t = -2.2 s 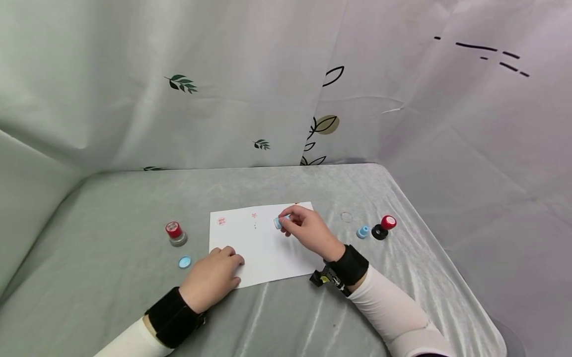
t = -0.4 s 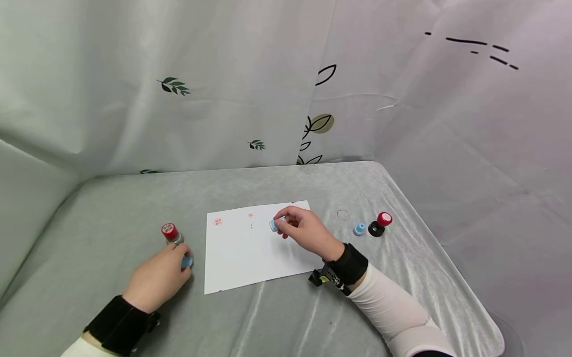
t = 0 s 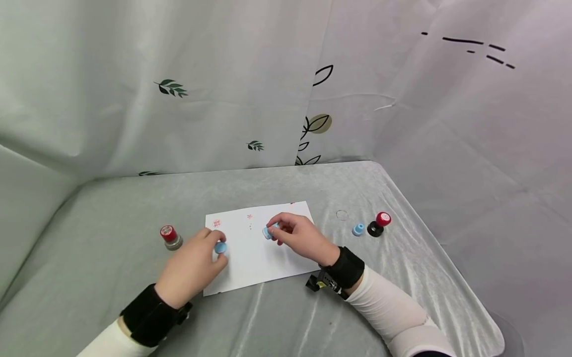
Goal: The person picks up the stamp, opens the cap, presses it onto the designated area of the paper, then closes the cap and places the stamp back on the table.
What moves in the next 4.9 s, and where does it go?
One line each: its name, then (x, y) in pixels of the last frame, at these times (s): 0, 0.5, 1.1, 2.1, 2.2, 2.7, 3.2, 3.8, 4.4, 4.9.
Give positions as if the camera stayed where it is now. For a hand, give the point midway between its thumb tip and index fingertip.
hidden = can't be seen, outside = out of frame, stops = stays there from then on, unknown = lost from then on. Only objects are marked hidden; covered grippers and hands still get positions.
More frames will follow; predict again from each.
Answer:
small light blue stamp: (270, 231) (265, 240) (261, 246) (262, 244) (262, 244) (258, 252) (209, 261) (184, 274) (184, 274) hidden
light blue stamp cap: (220, 248) (251, 247) (254, 251) (256, 248) (256, 248) (253, 255) hidden hidden hidden hidden
left hand: (216, 252) (246, 243) (251, 248) (252, 248) (253, 249) (253, 256) (206, 265) (178, 282) (184, 277) (212, 246)
right hand: (264, 233) (257, 242) (254, 249) (254, 245) (255, 240) (253, 246) (267, 228) (276, 217) (278, 214) (274, 218)

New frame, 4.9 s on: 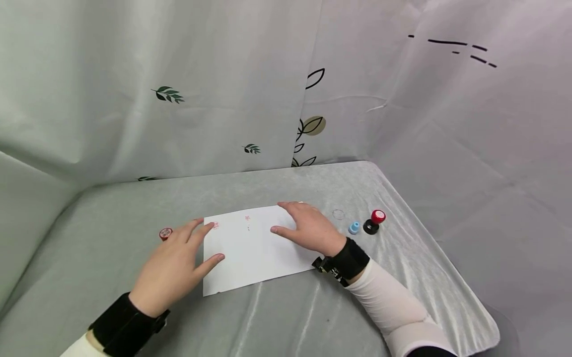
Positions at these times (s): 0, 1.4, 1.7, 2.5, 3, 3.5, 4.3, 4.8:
small light blue stamp: (354, 228) (355, 226) (354, 226) (308, 223) (258, 235) (248, 242) stops
light blue stamp cap: hidden hidden hidden hidden (253, 239) (242, 245) (232, 249) (201, 248)
left hand: (210, 246) (206, 249) (205, 250) (214, 244) (231, 243) (243, 247) (230, 254) (194, 259)
right hand: (271, 218) (351, 231) (351, 232) (304, 226) (253, 239) (242, 245) (244, 243) (246, 242)

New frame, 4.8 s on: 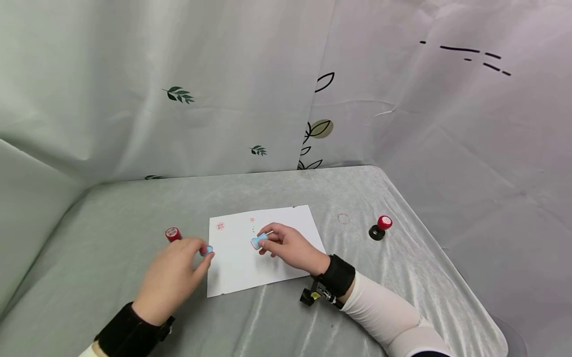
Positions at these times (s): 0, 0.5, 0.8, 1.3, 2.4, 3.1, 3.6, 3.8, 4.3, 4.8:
small light blue stamp: (259, 241) (260, 239) (261, 237) (262, 236) (273, 223) (279, 215) (281, 213) stops
light blue stamp cap: (209, 249) (169, 250) (164, 256) (169, 269) hidden (168, 269) stops
left hand: (201, 259) (165, 255) (160, 260) (164, 276) (185, 254) (268, 267) stops
right hand: (253, 243) (254, 243) (256, 240) (257, 239) (267, 224) (274, 217) stops

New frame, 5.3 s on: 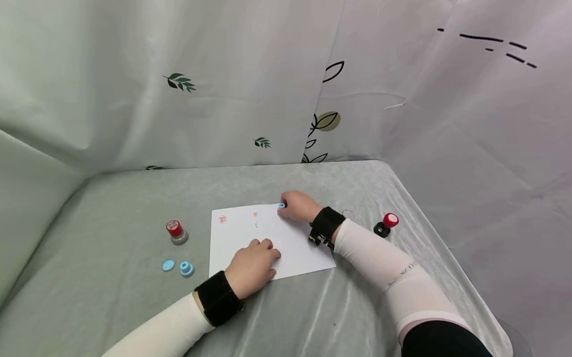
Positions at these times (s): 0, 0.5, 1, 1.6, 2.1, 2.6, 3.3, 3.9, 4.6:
small light blue stamp: (282, 206) (285, 205) (301, 198) (299, 211) (301, 213) (300, 215) (299, 216) (300, 216) (296, 220)
light blue stamp cap: (168, 265) (168, 265) (168, 265) (168, 265) (168, 265) (169, 264) (169, 264) (166, 257) (216, 230)
left hand: (270, 268) (269, 267) (269, 268) (269, 268) (260, 261) (175, 250) (159, 271) (154, 264) (210, 235)
right hand: (277, 212) (277, 208) (295, 200) (293, 213) (295, 215) (294, 216) (293, 219) (294, 219) (290, 225)

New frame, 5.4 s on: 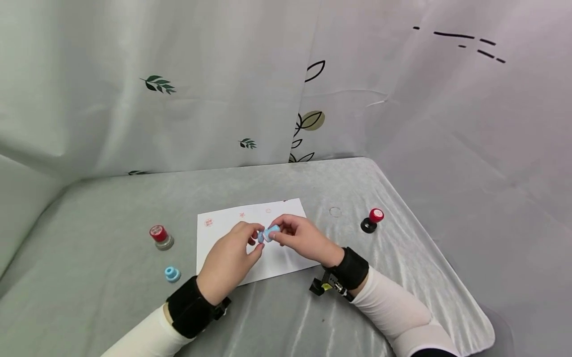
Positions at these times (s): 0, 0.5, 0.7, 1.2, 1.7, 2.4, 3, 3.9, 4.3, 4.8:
small light blue stamp: (272, 232) (270, 231) (270, 231) (267, 234) (237, 229) (146, 246) (154, 264) stops
left hand: (258, 241) (261, 239) (262, 239) (262, 240) (235, 232) (143, 251) (149, 272) (155, 248) (216, 238) (228, 241)
right hand: (265, 236) (264, 234) (264, 234) (262, 237) (265, 232) (276, 219) stops

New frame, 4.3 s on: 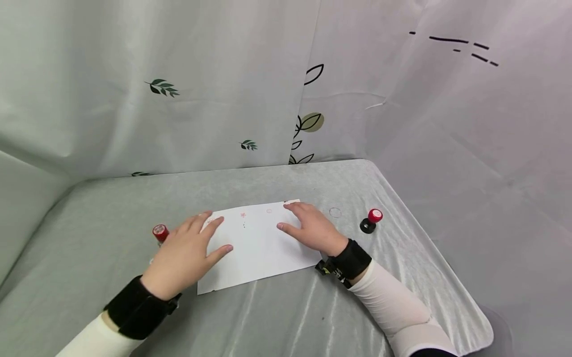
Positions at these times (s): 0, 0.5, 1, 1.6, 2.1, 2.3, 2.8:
red-handled stamp with black base: (371, 220) (371, 220) (371, 220) (371, 218) (370, 219) (367, 219) (328, 218)
left hand: (218, 236) (229, 240) (228, 244) stops
right hand: (278, 217) (277, 219) (314, 216) (370, 213) (368, 216) (364, 215) (325, 215)

